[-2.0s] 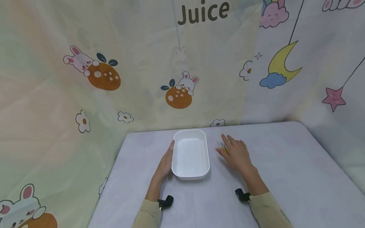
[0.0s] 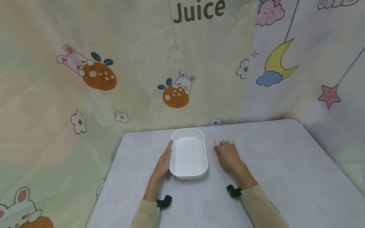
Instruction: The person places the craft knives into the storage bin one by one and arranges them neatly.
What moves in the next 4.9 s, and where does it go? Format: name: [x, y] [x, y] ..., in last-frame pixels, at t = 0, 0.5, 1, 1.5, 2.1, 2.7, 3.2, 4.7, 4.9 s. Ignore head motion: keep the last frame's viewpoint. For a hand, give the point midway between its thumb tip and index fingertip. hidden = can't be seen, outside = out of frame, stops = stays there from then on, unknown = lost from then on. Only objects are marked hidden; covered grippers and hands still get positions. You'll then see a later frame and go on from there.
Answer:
gold craft knife: hidden hidden [215, 149] [212, 139] [201, 140] [190, 143] [185, 145] [181, 156] [181, 157]
right hand: [218, 152] [215, 153] [213, 145] [212, 134] [199, 136] [188, 140] [183, 143] [179, 153] [179, 155]

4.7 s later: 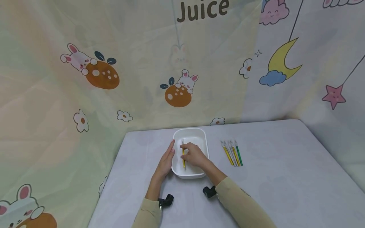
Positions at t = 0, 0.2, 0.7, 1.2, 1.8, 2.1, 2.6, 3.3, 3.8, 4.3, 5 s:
right hand: [181, 153] [181, 155] [181, 157] [181, 158] [181, 155] [182, 152] [189, 144] [200, 138] [208, 138] [216, 138] [222, 140]

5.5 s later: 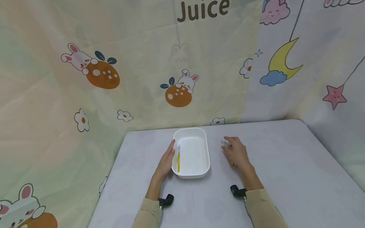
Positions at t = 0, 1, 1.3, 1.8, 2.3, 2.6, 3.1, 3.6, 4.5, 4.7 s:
gold craft knife: [227, 153] [227, 153] [225, 152] [225, 152] [224, 152] [223, 152] [223, 150] [219, 149] [217, 144] [216, 143]
right hand: [225, 142] [225, 149] [224, 149] [222, 151] [222, 151] [221, 151] [222, 146] [218, 142] [216, 140] [215, 139]

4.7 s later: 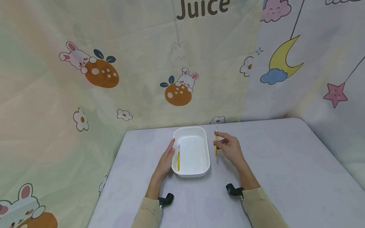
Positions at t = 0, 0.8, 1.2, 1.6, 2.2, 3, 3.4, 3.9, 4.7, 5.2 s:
gold craft knife: [216, 142] [202, 146] [196, 147] [192, 148] [187, 149] [184, 152] [184, 156] [184, 159] stops
right hand: [215, 138] [201, 143] [195, 144] [190, 145] [185, 146] [183, 150] [182, 156] [182, 158] [183, 155] [185, 145]

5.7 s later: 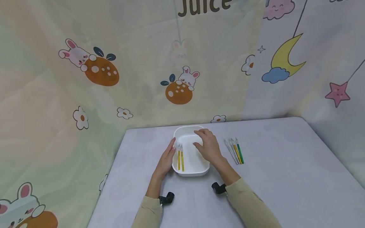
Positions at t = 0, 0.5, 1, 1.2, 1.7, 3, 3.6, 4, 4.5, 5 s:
silver craft knife: [230, 152] hidden hidden hidden hidden [226, 152] [226, 153] [226, 154] [223, 151] [220, 145]
right hand: [196, 138] [208, 135] [216, 138] [217, 138] [221, 139] [223, 149] [223, 150] [223, 149] [223, 143] [219, 139]

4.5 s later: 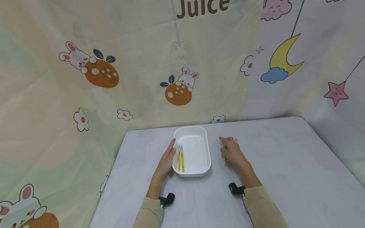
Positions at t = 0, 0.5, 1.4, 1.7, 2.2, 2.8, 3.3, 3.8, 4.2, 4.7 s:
silver craft knife: [223, 151] [219, 145] [212, 144] [210, 144] [204, 145] [196, 147] [190, 148] [187, 150] [186, 152] [186, 154]
right hand: [222, 143] [219, 139] [213, 136] [210, 137] [203, 138] [195, 140] [189, 141] [186, 144] [185, 146] [185, 149]

